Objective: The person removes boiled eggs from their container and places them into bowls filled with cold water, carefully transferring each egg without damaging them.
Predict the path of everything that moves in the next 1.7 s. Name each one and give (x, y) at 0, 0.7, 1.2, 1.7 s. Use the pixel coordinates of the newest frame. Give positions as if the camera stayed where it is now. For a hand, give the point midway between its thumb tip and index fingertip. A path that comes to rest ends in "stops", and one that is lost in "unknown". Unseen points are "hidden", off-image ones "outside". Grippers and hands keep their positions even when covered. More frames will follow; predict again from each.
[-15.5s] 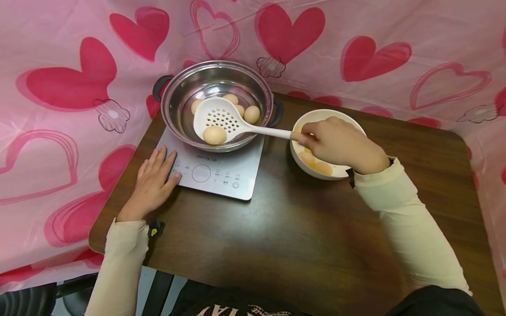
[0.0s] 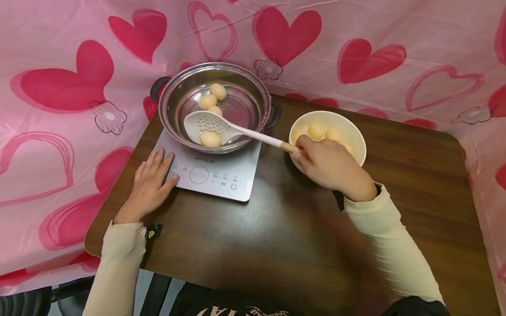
pale brown egg: (210, 139) (209, 135) (220, 127) hidden
right hand: (298, 155) (298, 150) (310, 148) unknown

